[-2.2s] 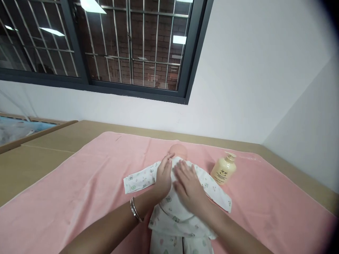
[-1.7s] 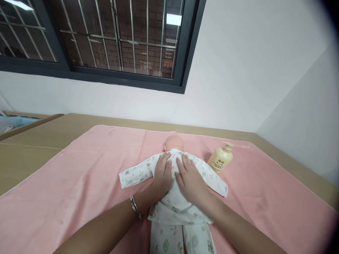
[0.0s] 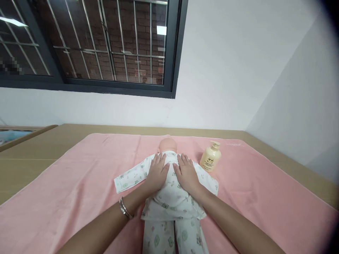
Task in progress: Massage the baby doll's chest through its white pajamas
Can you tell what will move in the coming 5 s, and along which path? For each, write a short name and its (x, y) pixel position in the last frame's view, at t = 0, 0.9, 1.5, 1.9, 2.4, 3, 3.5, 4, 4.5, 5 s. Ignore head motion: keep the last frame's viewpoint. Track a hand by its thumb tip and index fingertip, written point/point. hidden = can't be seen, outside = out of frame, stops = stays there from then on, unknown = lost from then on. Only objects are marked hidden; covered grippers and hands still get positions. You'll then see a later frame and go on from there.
left hand: (168, 163)/(166, 155) (166, 167)/(165, 158) (167, 164)/(166, 155) (167, 165)/(164, 155) (166, 166)/(168, 159) (167, 169)/(167, 159) (167, 169)/(165, 158) (168, 170)/(167, 159) (163, 157)/(161, 151) (168, 172)/(169, 162)
right hand: (174, 164)/(178, 155) (174, 167)/(174, 157) (173, 167)/(172, 158) (174, 165)/(177, 155) (173, 167)/(170, 158) (173, 164)/(173, 153) (172, 166)/(172, 154) (172, 165)/(172, 154) (164, 186)/(164, 169) (178, 158)/(179, 153)

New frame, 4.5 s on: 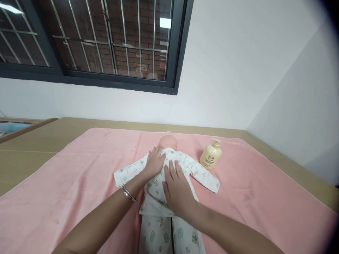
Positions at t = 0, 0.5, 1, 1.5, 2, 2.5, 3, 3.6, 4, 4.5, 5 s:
left hand: (164, 153)/(162, 147) (169, 167)/(170, 158) (166, 157)/(163, 149) (166, 160)/(165, 152) (166, 156)/(163, 149) (171, 169)/(169, 157) (167, 159)/(164, 151) (163, 159)/(165, 152) (156, 159)/(160, 153) (157, 160)/(159, 154) (168, 166)/(172, 158)
right hand: (165, 181)/(165, 164) (179, 154)/(180, 149) (167, 178)/(167, 162) (174, 160)/(176, 151) (174, 165)/(174, 154) (174, 158)/(174, 148) (170, 172)/(171, 158) (177, 158)/(178, 149) (167, 177)/(164, 162) (167, 176)/(165, 161) (172, 186)/(168, 168)

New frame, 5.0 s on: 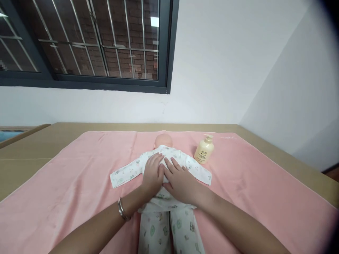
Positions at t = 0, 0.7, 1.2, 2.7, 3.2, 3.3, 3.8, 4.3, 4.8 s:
left hand: (161, 164)/(165, 157) (188, 132)/(195, 133) (194, 134)/(201, 135) (151, 148)/(174, 146) (163, 153)/(190, 157) (157, 152)/(184, 155) (174, 168)/(197, 159) unknown
right hand: (165, 183)/(162, 166) (208, 138)/(212, 128) (203, 135)/(205, 134) (137, 249)/(137, 189) (158, 194)/(167, 152) (146, 237)/(156, 173) (167, 197)/(167, 165) (153, 217)/(146, 190) (165, 156)/(167, 137)

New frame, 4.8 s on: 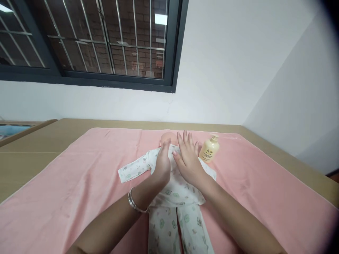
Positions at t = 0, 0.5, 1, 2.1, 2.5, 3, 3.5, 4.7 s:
left hand: (166, 142)/(172, 139) (163, 152)/(167, 148) (161, 153)/(164, 149) (165, 157)/(167, 149) (168, 161)/(171, 153) (168, 157)/(167, 148) (168, 153)/(166, 147) (168, 156)/(167, 148)
right hand: (174, 153)/(176, 134) (171, 160)/(168, 149) (170, 159)/(167, 150) (173, 168)/(174, 157) (176, 155)/(174, 150) (175, 159)/(173, 154) (176, 159)/(175, 152) (174, 157)/(175, 148)

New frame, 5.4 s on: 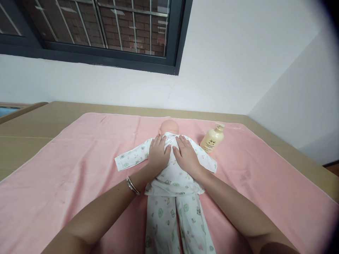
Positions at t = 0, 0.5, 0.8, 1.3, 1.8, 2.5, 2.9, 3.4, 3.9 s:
left hand: (168, 145)/(167, 137) (168, 146)/(166, 137) (170, 148)/(169, 139) (171, 150)/(172, 143) (169, 145)/(167, 136) unknown

